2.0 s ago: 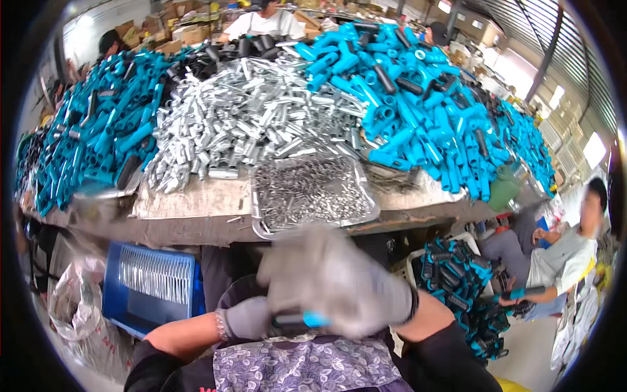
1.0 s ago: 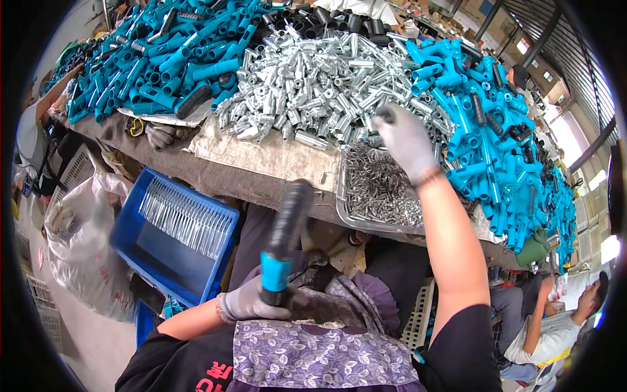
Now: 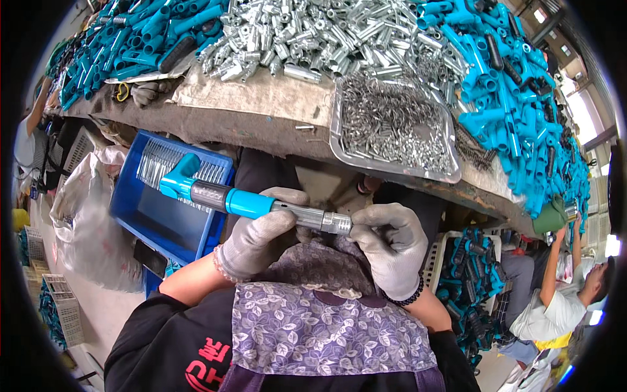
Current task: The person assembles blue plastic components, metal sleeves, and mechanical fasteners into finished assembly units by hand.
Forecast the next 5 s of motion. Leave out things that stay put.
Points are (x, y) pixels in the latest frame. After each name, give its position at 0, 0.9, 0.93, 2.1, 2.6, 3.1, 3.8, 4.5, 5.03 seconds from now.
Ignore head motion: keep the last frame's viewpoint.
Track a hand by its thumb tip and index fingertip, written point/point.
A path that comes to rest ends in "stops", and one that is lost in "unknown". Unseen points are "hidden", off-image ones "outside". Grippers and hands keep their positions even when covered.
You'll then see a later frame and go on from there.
blue and black pistol-grip handle assembly: (240, 203) (259, 228) (259, 227) (253, 209) (261, 170) (257, 175) (249, 178) (267, 187) (267, 183)
short threaded metal cap: (338, 223) (349, 241) (348, 238) (331, 240) (347, 226) (348, 231) (340, 227) hidden hidden
left hand: (282, 214)/(302, 200) (316, 244)/(320, 222) (315, 243)/(319, 222) (311, 236)/(320, 227) (336, 215)/(333, 220) (333, 223)/(334, 220) (325, 214)/(324, 210) (334, 236)/(337, 232) (341, 225)/(340, 224)
right hand: (353, 233)/(366, 216) (350, 250)/(348, 230) (350, 248)/(349, 226) (335, 250)/(333, 245) (354, 209)/(356, 243) (351, 221)/(342, 246) (336, 235)/(339, 224) (345, 252)/(339, 236) (332, 208)/(326, 200)

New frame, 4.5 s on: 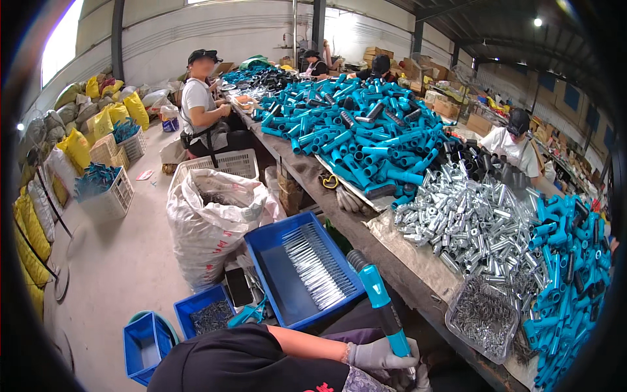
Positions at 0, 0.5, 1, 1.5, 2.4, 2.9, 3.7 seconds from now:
blue and black pistol-grip handle assembly: (388, 318) (390, 316) (387, 336) (400, 364) (421, 367) (425, 367) (431, 367)
left hand: (415, 363)/(415, 364) (420, 361)/(416, 362) (420, 378)/(427, 369) (410, 366)/(412, 360) (397, 373)/(401, 364) (392, 379)/(393, 371) (385, 382)/(385, 382)
right hand: (398, 385)/(401, 373) (416, 351)/(412, 346) (430, 372)/(422, 361) (440, 364)/(432, 360) outside/(447, 381) (429, 384)/(435, 374) (441, 368)/(442, 367)

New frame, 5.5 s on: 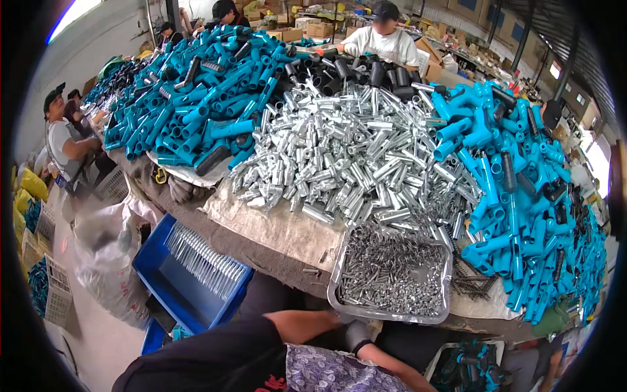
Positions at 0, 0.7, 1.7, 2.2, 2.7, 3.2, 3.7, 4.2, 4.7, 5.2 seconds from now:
blue and black pistol-grip handle assembly: hidden (334, 362) outside outside outside hidden hidden hidden hidden hidden
short threaded metal cap: hidden (263, 302) outside hidden hidden hidden hidden hidden hidden hidden
metal valve sleeve: hidden hidden hidden hidden hidden hidden hidden (293, 200) (306, 224) (287, 255)
slim metal tube: hidden hidden hidden hidden hidden hidden hidden hidden (363, 142) (334, 307)
left hand: (372, 311)/(376, 300) (237, 305)/(273, 306) (334, 350)/(347, 348) (320, 307)/(332, 307) (318, 315)/(329, 317) (299, 320)/(312, 324) (287, 311)/(298, 307) (300, 229)/(305, 214) (300, 236)/(299, 213) (284, 263)/(294, 233)
right hand: (338, 326)/(339, 324) (388, 360)/(398, 345) unknown

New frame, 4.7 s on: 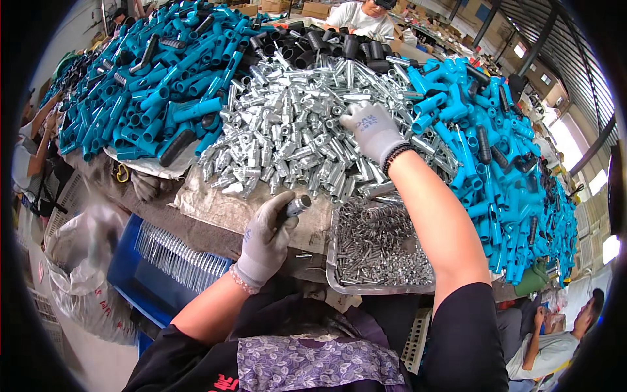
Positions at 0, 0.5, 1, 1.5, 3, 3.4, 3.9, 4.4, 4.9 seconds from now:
metal valve sleeve: (297, 206) (288, 245) (308, 314) (308, 332) (317, 308) (338, 317) (316, 325) stops
slim metal tube: (348, 115) (359, 300) (329, 352) (317, 354) hidden (323, 331) hidden hidden hidden
metal coil spring: hidden hidden hidden hidden hidden hidden (334, 198) (415, 228) (443, 229)
left hand: (291, 219)/(289, 194) (287, 256)/(290, 220) (308, 313)/(318, 314) (315, 312)/(321, 317) (311, 296)/(323, 296) (332, 332)/(339, 326) (301, 330)/(306, 325) stops
right hand: (360, 128)/(352, 124) (369, 310)/(371, 257) (321, 336)/(326, 316) (319, 352)/(318, 334) (346, 334)/(341, 326) (404, 247)/(402, 234) (334, 200)/(339, 188) (427, 223)/(429, 219) (453, 222)/(448, 219)

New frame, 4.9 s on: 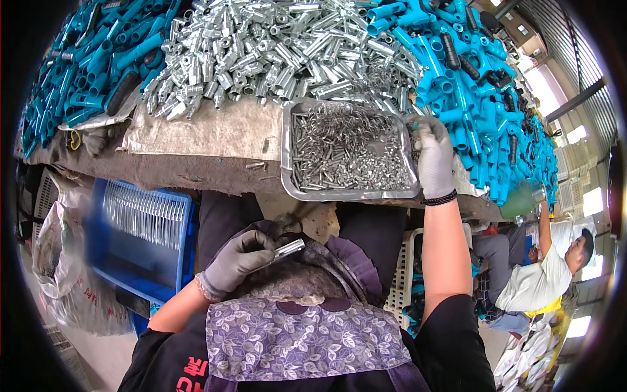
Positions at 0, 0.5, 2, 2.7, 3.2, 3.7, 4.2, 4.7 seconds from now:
metal valve sleeve: (288, 249) (290, 206) (254, 260) (250, 272) (97, 213) (97, 194) (103, 203) (239, 217)
slim metal tube: hidden (254, 244) (230, 284) hidden hidden hidden hidden (230, 234)
metal coil spring: (413, 132) (416, 146) (278, 247) hidden hidden hidden hidden hidden
thin metal valve rod: hidden hidden hidden hidden hidden (110, 201) (125, 202) (271, 248)
left hand: (271, 257)/(272, 253) (261, 224)/(274, 203) (244, 270)/(240, 259) (248, 274)/(243, 253) (107, 218)/(107, 212) (103, 202)/(98, 203) (122, 221)/(119, 217) (246, 261)/(246, 249)
right hand: (424, 123)/(419, 122) (424, 134)/(417, 134) (292, 243)/(287, 242) (255, 260)/(251, 252) (306, 227)/(303, 221) (310, 227)/(305, 228) (300, 240)/(295, 233) (265, 258)/(265, 244)

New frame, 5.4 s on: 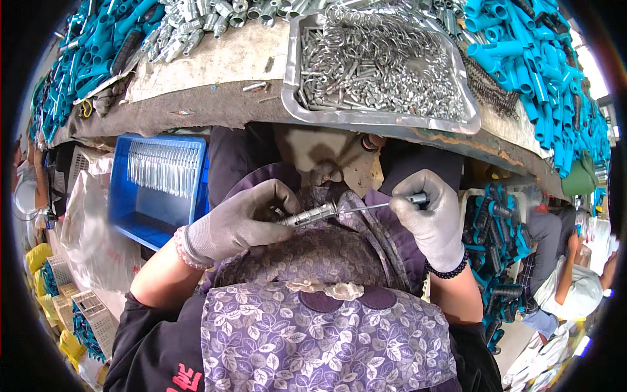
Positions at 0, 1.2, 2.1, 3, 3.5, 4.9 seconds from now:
metal valve sleeve: (313, 215) (321, 226) (310, 204) (298, 213) (294, 231) hidden
slim metal tube: (284, 223) hidden hidden (250, 237) (258, 248) hidden
thin metal valve rod: (384, 204) (349, 220) (329, 194) (323, 202) hidden hidden
blue slotted plastic sleeve: hidden hidden hidden (386, 187) (344, 206) (325, 203)
left hand: (292, 233)/(293, 210) (303, 237)/(304, 218) (287, 223)/(291, 209) (276, 208)/(277, 211) (290, 219)/(290, 214) (315, 208)/(326, 209)
right hand: (393, 202)/(401, 199) (358, 203)/(350, 209) (496, 110)/(496, 96) (408, 174)/(402, 168) (357, 195)/(355, 185) (338, 97)/(324, 85)

